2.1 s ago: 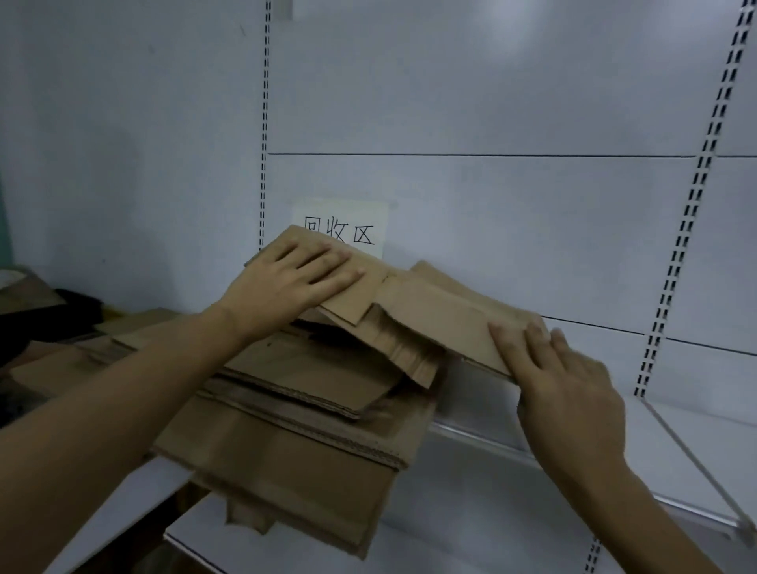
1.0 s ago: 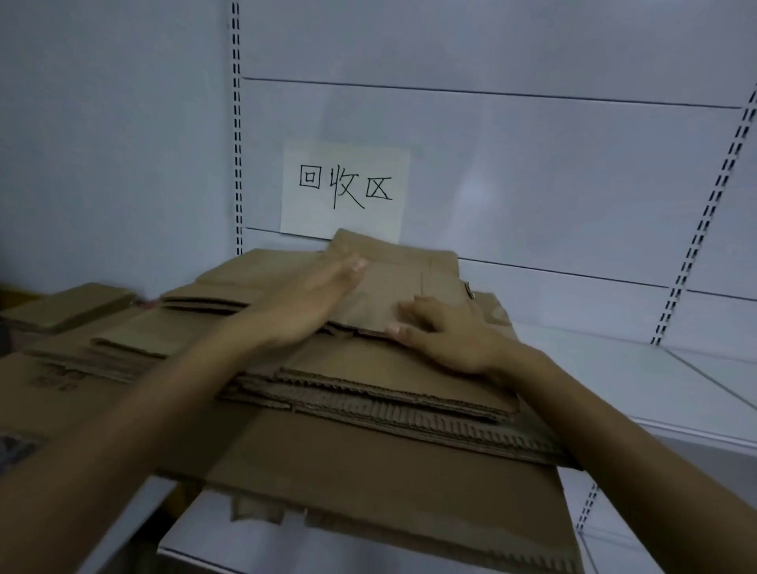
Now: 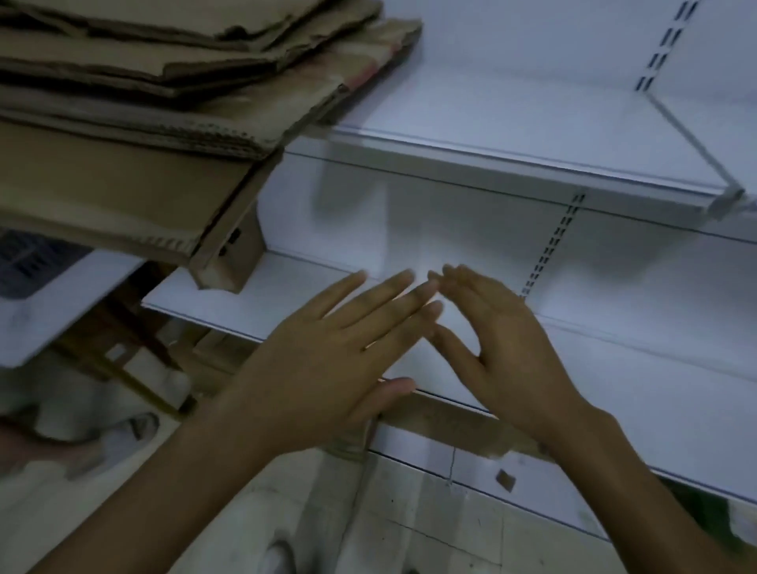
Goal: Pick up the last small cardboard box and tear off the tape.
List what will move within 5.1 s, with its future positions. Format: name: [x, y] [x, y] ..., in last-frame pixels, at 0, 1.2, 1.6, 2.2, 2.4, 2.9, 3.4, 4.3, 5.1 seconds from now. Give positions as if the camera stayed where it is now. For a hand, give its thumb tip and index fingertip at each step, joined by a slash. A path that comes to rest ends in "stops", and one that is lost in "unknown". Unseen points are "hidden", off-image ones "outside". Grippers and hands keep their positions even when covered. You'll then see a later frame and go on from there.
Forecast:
small cardboard box with white label: [232, 256] [232, 256] [259, 294] [323, 382] [342, 362] [579, 467] [573, 421] [455, 306] [578, 402]
left hand: [420, 367]/[428, 292] [29, 317]/[17, 288] unknown
right hand: [429, 320]/[430, 277] [149, 304]/[162, 277] unknown

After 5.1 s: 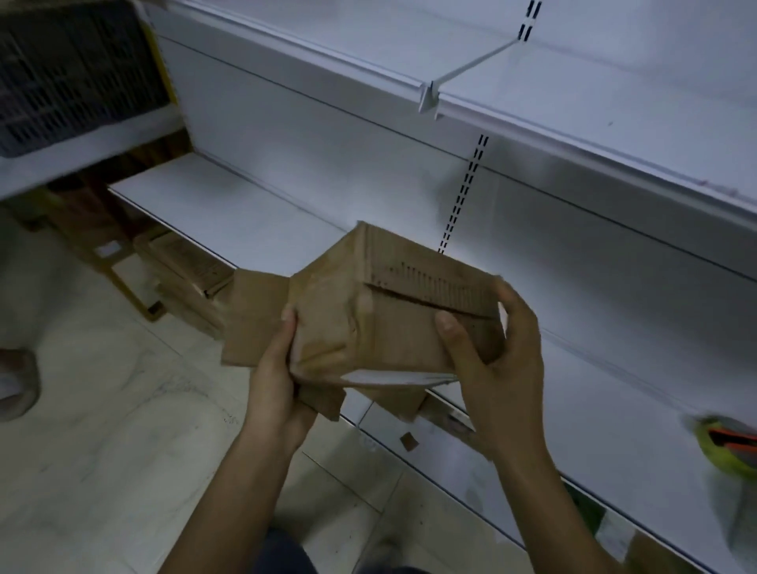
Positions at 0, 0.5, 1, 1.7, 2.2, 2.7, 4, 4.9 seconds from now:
small cardboard box with white label: [384, 317] [398, 345] [412, 340] [486, 271] [476, 321] [284, 213] hidden outside
strip of clear packing tape: hidden hidden hidden hidden hidden [380, 197] hidden outside
left hand: [296, 311]/[326, 305] [298, 363]/[322, 385] [308, 381]/[318, 385] [445, 334]/[396, 223] [425, 297]/[400, 226] [298, 238]/[309, 248] unknown
right hand: [440, 313]/[485, 270] [503, 282]/[444, 294] [458, 289]/[433, 291] [390, 268]/[400, 260] [326, 165]/[382, 217] [360, 181]/[373, 132] unknown

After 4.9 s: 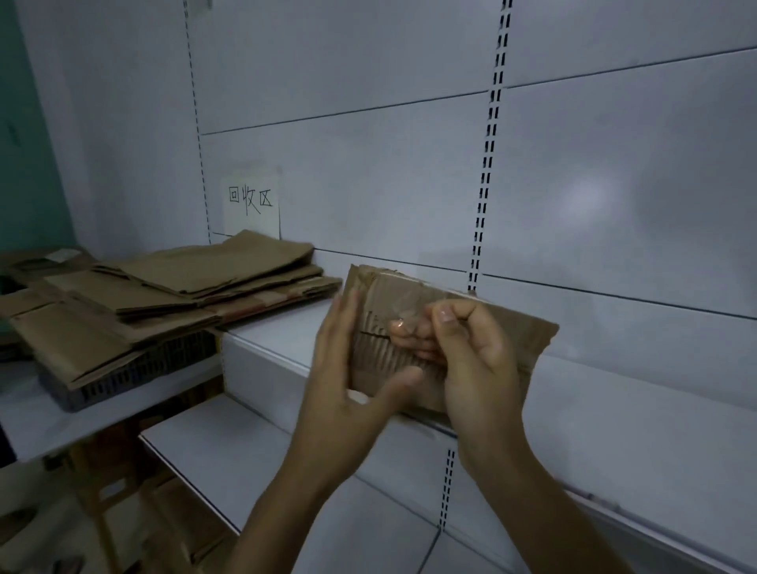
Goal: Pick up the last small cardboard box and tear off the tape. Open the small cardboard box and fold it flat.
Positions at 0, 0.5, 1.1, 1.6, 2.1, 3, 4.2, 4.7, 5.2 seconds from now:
small cardboard box with white label: [444, 349] [417, 350] [419, 345] [461, 351] [457, 349] [463, 338] stops
strip of clear packing tape: [410, 317] [496, 390] [508, 394] [614, 378] [534, 368] [562, 468] hidden hidden hidden
left hand: [415, 367]/[349, 279] [404, 367]/[372, 291] [492, 393]/[442, 327] [437, 358]/[426, 315] [466, 375]/[426, 314] [571, 500]/[577, 435] outside unknown
right hand: [441, 306]/[420, 316] [529, 335]/[525, 341] [521, 397]/[530, 418] [675, 390]/[664, 385] [495, 379]/[534, 358] [546, 503]/[566, 484] unknown

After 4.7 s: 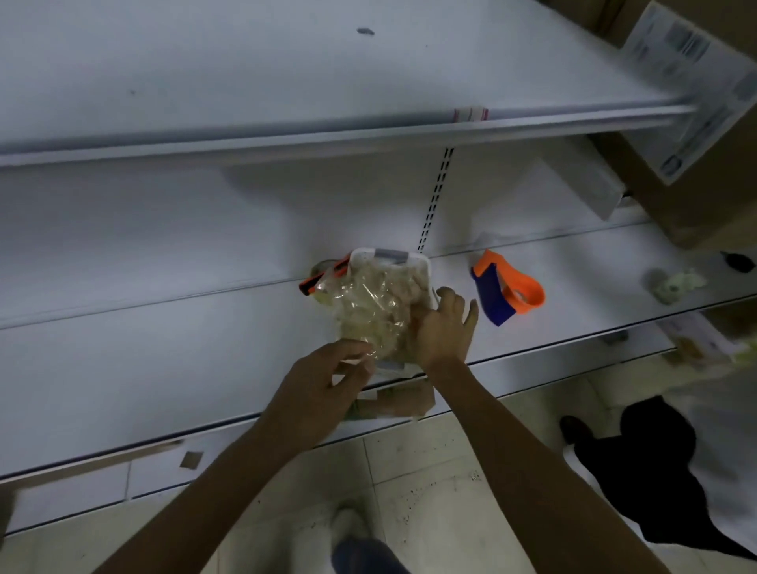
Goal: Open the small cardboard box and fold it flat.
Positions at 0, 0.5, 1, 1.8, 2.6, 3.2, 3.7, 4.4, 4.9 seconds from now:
left hand: [368, 358]/[376, 343] [311, 330]/[313, 278] unknown
right hand: [419, 325]/[424, 309] [365, 323]/[360, 285] unknown

